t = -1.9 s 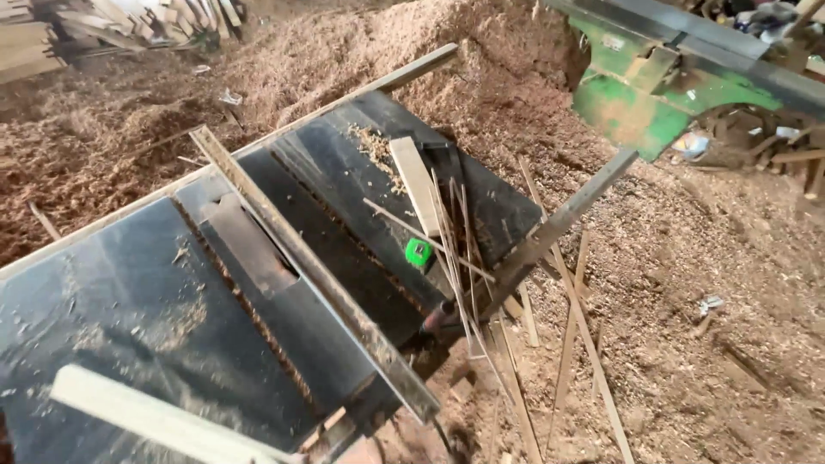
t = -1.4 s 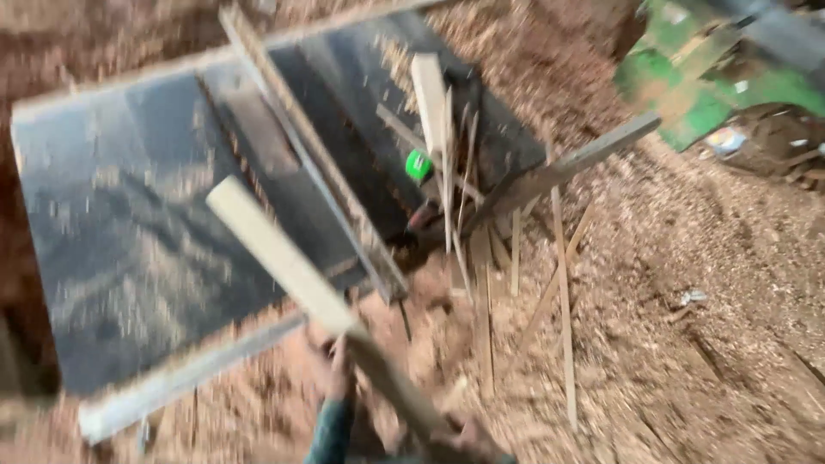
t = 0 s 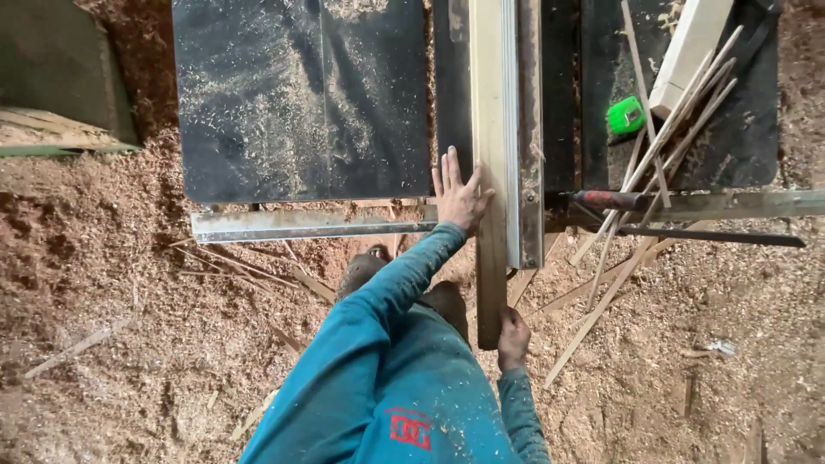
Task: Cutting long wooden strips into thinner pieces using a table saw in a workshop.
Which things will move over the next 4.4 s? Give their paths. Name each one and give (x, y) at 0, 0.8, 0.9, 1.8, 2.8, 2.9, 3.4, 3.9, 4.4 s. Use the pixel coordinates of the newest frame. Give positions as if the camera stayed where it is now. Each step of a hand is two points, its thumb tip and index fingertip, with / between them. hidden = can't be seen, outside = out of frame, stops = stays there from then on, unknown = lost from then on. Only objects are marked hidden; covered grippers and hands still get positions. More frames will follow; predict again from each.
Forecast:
long pale wooden board: (489, 155) (489, 133) (488, 126) (483, 81) (484, 66) (484, 62) (481, 90) (497, 270) (637, 401)
left hand: (495, 192)/(481, 162) (495, 214)/(482, 175) (494, 205)/(481, 167) (494, 156)/(479, 117) (493, 157)/(481, 119) unknown
right hand: (498, 304)/(495, 305) (500, 275)/(503, 282) (499, 270)/(504, 277) (494, 254)/(490, 258) (496, 218)/(485, 232) (496, 212)/(485, 227) (494, 236)/(486, 247) (510, 459)/(502, 458) outside

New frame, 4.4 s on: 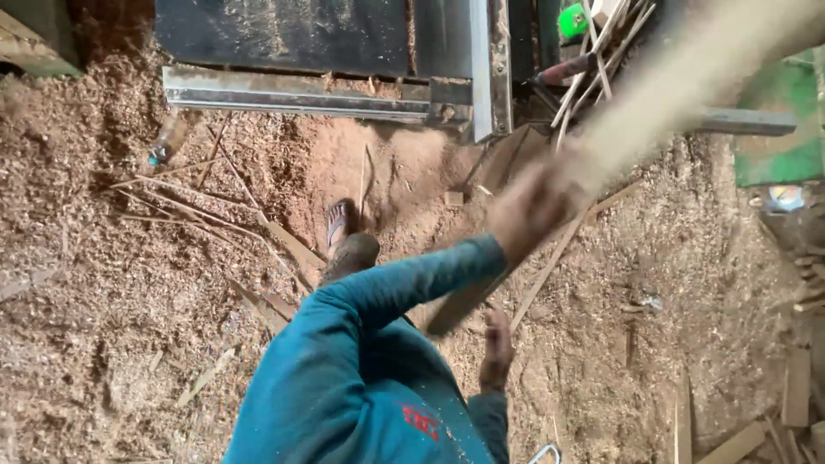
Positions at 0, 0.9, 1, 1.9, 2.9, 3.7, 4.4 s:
long pale wooden board: (599, 148) (462, 102) (462, 100) (458, 68) (459, 49) (460, 19) outside
left hand: (562, 212)/(556, 167) (466, 133)/(451, 98) (465, 126)/(450, 91) (454, 215)/(469, 160) (453, 174)/(467, 121) (453, 127)/(465, 72) (449, 93)/(461, 38)
right hand: (510, 335)/(502, 325) (476, 221)/(476, 222) (475, 213)/(475, 215) (468, 162)/(473, 173) (473, 160)/(463, 134) (456, 122)/(460, 89) (458, 98)/(457, 57)

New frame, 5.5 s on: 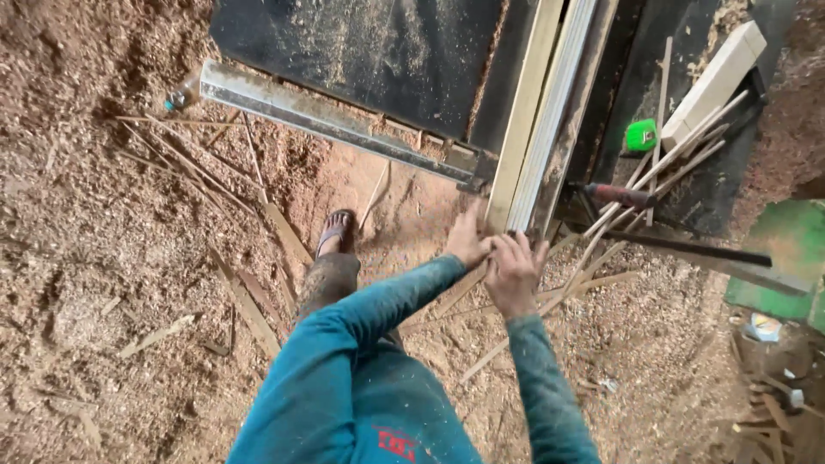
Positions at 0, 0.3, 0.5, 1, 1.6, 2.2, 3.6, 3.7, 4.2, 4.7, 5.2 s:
long pale wooden board: (525, 97) (491, 133) (455, 145) (433, 101) (443, 82) stops
thin wooden strip: (541, 97) (534, 140) (534, 140) (529, 171) (517, 202) (536, 141) (551, 55) (551, 54) (550, 49) (558, 8) (554, 66)
left hand: (493, 242)/(489, 199) (448, 272)/(444, 256) (406, 300)/(407, 283) (387, 213)/(383, 199) (494, 252)/(499, 232) (505, 209)/(509, 191) (535, 117)/(536, 94) (536, 113)/(538, 89) (521, 154)/(521, 128) (534, 115)/(532, 92) (527, 163)/(526, 140)
right hand: (492, 259)/(495, 236) (486, 305)/(495, 299) (486, 275)/(506, 272) (484, 289)/(487, 286) (474, 335)/(466, 335) (485, 293)/(477, 288) (490, 215)/(500, 188) (492, 205)/(500, 182) (490, 208)/(504, 180) (502, 169)/(516, 136) (497, 217)/(510, 187)

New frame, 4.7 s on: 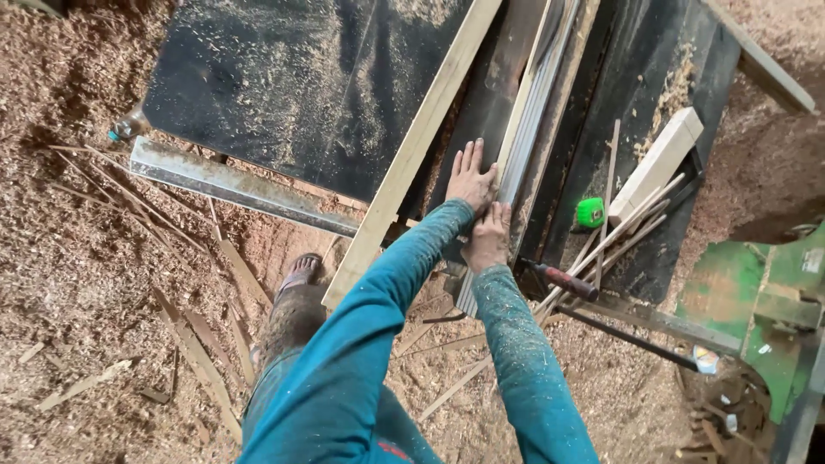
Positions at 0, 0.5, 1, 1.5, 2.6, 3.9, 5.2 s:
thin wooden strip: (523, 97) (516, 142) (469, 344) (510, 333) (497, 179) (511, 145) (532, 76)
left hand: (499, 189)/(498, 166) (491, 236)/(491, 213) (451, 359)/(485, 353) (513, 415)/(513, 405) (492, 226)/(494, 200) (494, 210)/(506, 186) (504, 197)/(508, 161)
right hand: (466, 242)/(480, 213) (460, 289)/(473, 261) outside outside (459, 321)/(450, 320) (460, 294)/(471, 270) (460, 243)/(470, 223)

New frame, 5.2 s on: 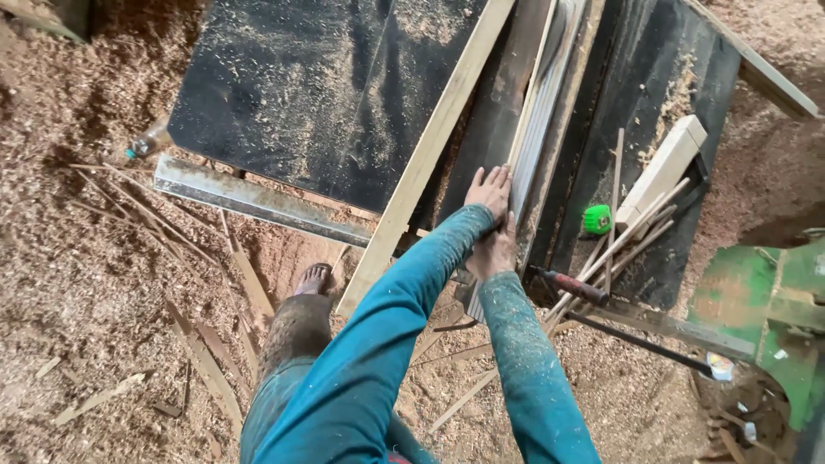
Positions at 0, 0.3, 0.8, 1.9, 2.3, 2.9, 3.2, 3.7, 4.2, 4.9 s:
long pale wooden board: (428, 148) (428, 148) (428, 148) (453, 164) (438, 213) (469, 224) (469, 218) (478, 202) (489, 199) (487, 197)
thin wooden strip: (532, 90) (518, 163) (480, 326) (633, 221) stops
left hand: (508, 208)/(511, 173) (488, 284)/(496, 246) (444, 450)/(443, 430) (409, 323)/(403, 296) (463, 283)/(440, 256) (474, 291)/(480, 247) (476, 279)/(483, 236) (483, 259)/(489, 216) (464, 185)/(459, 133) (499, 244)/(491, 222)
right hand: (465, 255)/(475, 235) (455, 331)/(462, 309) outside (409, 320)/(408, 314) (433, 379)/(446, 375) (450, 376)/(449, 370) (454, 361)/(453, 359) (464, 338)/(464, 341) (474, 322)/(472, 329) (476, 321)/(474, 325)

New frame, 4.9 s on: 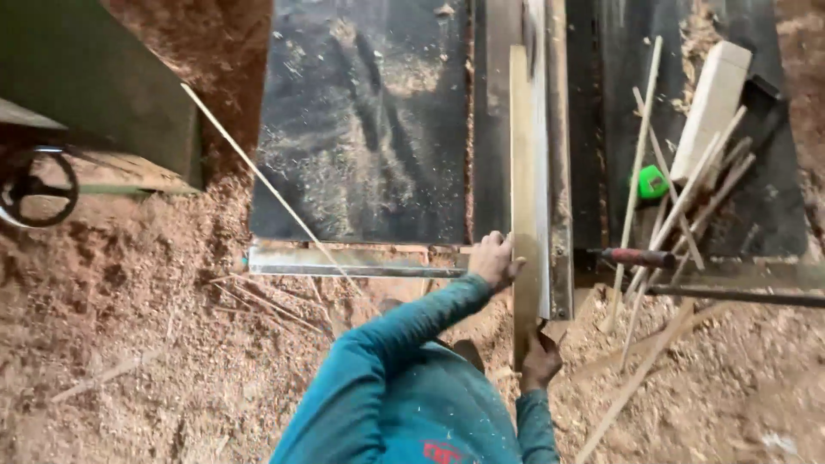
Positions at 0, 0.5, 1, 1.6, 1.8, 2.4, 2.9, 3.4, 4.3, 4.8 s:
long pale wooden board: (523, 206) (522, 205) (526, 186) (526, 163) (525, 155) (529, 150) (528, 142) (527, 118) (524, 169) (548, 396)
left hand: (520, 245)/(507, 227) (529, 270)/(511, 234) (528, 259)/(513, 224) (534, 241)/(516, 207) (535, 233)/(516, 198) (529, 252)/(518, 222) (531, 235)/(520, 205) (533, 206)/(522, 178) (532, 269)/(519, 241) (542, 419)/(580, 415)
right hand: (530, 326)/(532, 331) (524, 320)/(532, 327) (510, 347)/(523, 314) (528, 336)/(520, 286) (526, 327)/(520, 278) (523, 311)/(524, 266) (525, 294)/(527, 252) (528, 269)/(527, 224) (515, 332)/(518, 292) outside

